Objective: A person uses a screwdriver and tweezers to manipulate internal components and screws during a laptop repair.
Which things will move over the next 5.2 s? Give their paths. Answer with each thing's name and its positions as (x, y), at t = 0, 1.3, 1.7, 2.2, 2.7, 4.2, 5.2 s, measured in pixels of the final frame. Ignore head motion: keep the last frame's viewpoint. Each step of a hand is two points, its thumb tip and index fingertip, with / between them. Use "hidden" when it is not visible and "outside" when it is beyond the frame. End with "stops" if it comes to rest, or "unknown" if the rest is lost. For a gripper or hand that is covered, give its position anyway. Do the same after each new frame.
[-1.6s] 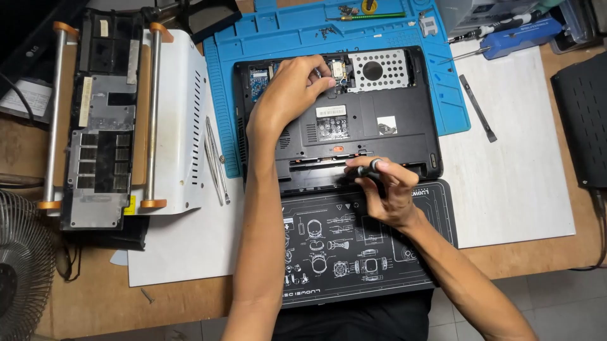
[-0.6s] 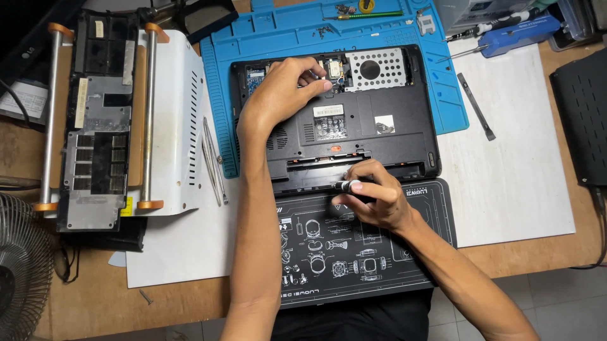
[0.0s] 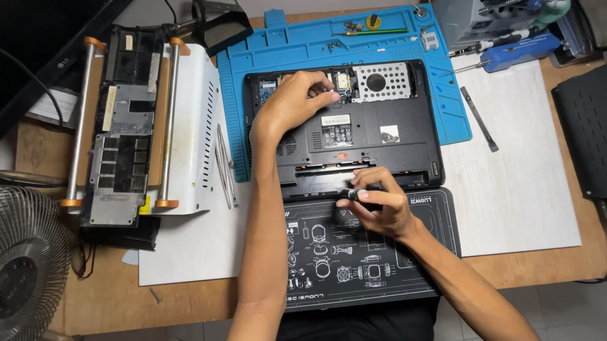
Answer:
black precision screwdriver: (352, 194) (352, 186) (352, 193) (352, 187) (352, 187) (408, 167) (417, 161)
left hand: (337, 100)/(335, 89) (337, 99)/(337, 91) (337, 99)/(336, 92) (338, 99)/(338, 92) (338, 100)/(339, 94) (394, 151)/(395, 153) (397, 142)/(394, 141)
right hand: (345, 197)/(361, 192) (349, 192)/(358, 185) (348, 196)/(362, 191) (347, 192)/(357, 186) (346, 191)/(355, 185) (402, 161)/(408, 166) (412, 158)/(425, 161)

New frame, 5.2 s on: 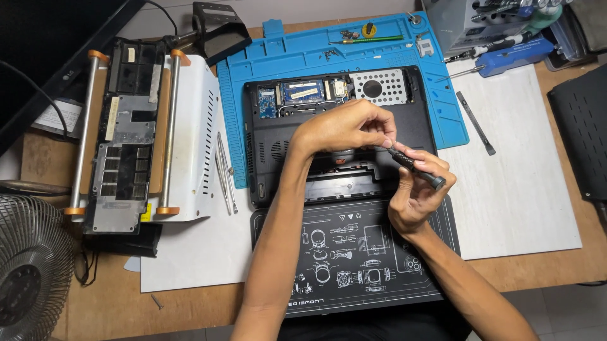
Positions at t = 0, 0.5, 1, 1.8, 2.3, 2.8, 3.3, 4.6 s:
black precision screwdriver: (412, 165) (416, 167) (417, 167) (414, 170) (341, 188) (288, 193) (280, 197) (274, 210)
left hand: (392, 147)/(390, 146) (388, 137)/(386, 141) (389, 136)/(388, 142) (376, 122)/(389, 120) (279, 92)/(285, 85) (279, 97)/(282, 92) (280, 97)/(283, 93) (284, 97)/(285, 95)
right hand: (407, 162)/(419, 165) (413, 167)/(428, 171) (413, 169)/(428, 174) (409, 172)/(425, 176) (326, 197)/(333, 186) (293, 202)/(298, 193) (287, 205)/(288, 197) (276, 221)/(276, 215)

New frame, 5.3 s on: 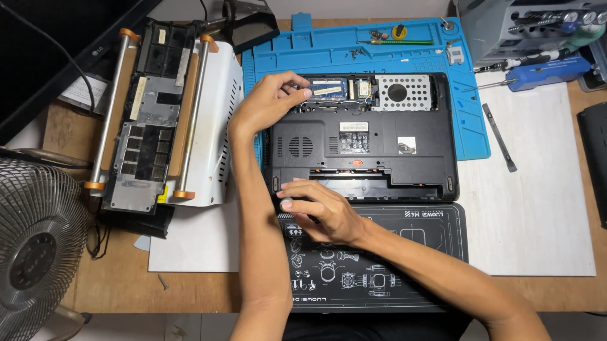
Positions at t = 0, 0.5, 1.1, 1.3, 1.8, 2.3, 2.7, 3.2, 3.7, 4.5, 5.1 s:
left hand: (307, 93)/(307, 85) (307, 93)/(307, 86) (306, 93)/(307, 86) (306, 94)/(307, 86) (307, 94)/(308, 85) (306, 94)/(307, 85) (307, 93)/(308, 86) (308, 92)/(308, 86) (307, 93)/(308, 86) (289, 73)/(300, 67) (281, 71)/(288, 66)

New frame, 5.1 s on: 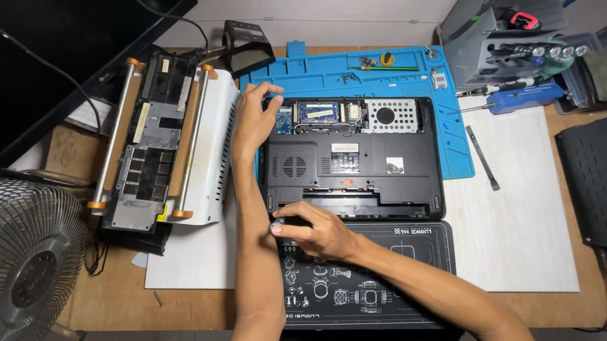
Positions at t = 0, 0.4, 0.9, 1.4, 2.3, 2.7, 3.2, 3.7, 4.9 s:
black precision screwdriver: (278, 224) (289, 225) (289, 230) (298, 227) (297, 223) (301, 217) (310, 182) (362, 77) (396, 93)
left hand: (276, 97)/(282, 92) (290, 104)/(291, 99) (294, 108)/(291, 99) (296, 110)/(293, 99) (297, 112)/(293, 99) (298, 113)/(293, 100) (300, 114)/(294, 100) (301, 115)/(292, 102) (303, 114)/(296, 98)
right hand: (288, 230)/(275, 232) (290, 224)/(281, 218) (289, 229)/(283, 223) (290, 228)/(286, 220) (288, 233)/(291, 223) (291, 230)/(294, 218) (303, 195)/(304, 183) (336, 100)/(361, 87) (402, 101)/(395, 91)

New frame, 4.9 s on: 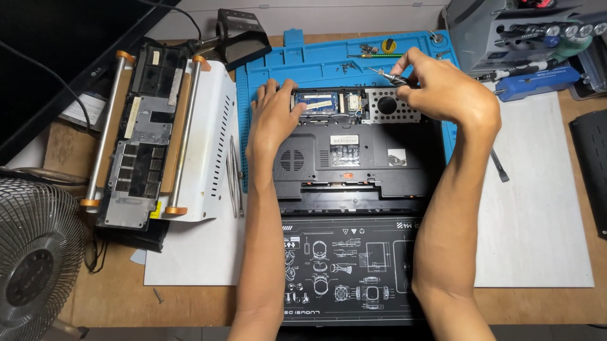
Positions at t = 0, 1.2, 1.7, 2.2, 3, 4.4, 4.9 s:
black precision screwdriver: (398, 81) (371, 82) (364, 87) (366, 87) (368, 86) (373, 82) (406, 72)
metal tweezers: (231, 185) (231, 185) (231, 185) (232, 184) (224, 190) (238, 128) (255, 88)
left hand: (302, 105)/(295, 89) (279, 140)/(269, 134) (250, 225)/(234, 191) (243, 225)/(236, 192) (218, 219)/(217, 206) (246, 134)/(248, 126) (271, 88)/(269, 83)
right hand: (404, 89)/(398, 78) (360, 93)/(385, 99) (356, 102)/(361, 97) (350, 100)/(372, 101) (351, 99)/(369, 98) (357, 95)/(383, 96) (394, 81)/(404, 88)

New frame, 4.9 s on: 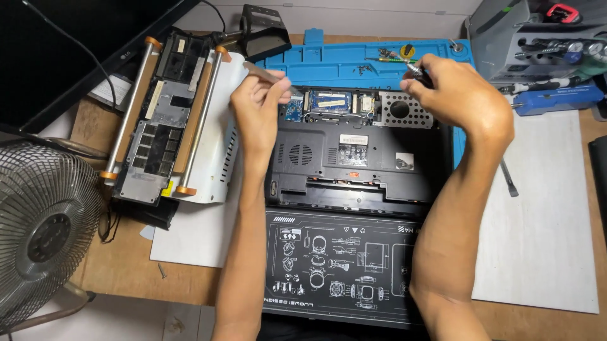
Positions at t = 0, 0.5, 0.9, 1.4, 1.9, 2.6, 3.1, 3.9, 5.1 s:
black precision screwdriver: (420, 75) (436, 72) (434, 74) (434, 75) (432, 75) (434, 77) (431, 81) (418, 58) (393, 33)
metal tweezers: (271, 79) (330, 38) (332, 54) (335, 51) (332, 52) (334, 54) (330, 64) (308, 63) (307, 61)
left hand: (287, 80)/(285, 75) (343, 42)/(338, 38) (345, 59)/(340, 56) (346, 56)/(343, 56) (344, 55)/(337, 55) (345, 57)/(339, 58) (337, 64)/(338, 65) (313, 59)/(315, 59) (308, 56)/(309, 57)
right hand: (407, 83)/(417, 90) (419, 80)/(432, 87) (415, 82)/(432, 91) (415, 82)/(435, 93) (412, 83)/(437, 95) (413, 83)/(438, 96) (421, 85)/(428, 80) (408, 66)/(407, 56) (379, 39)/(382, 28)

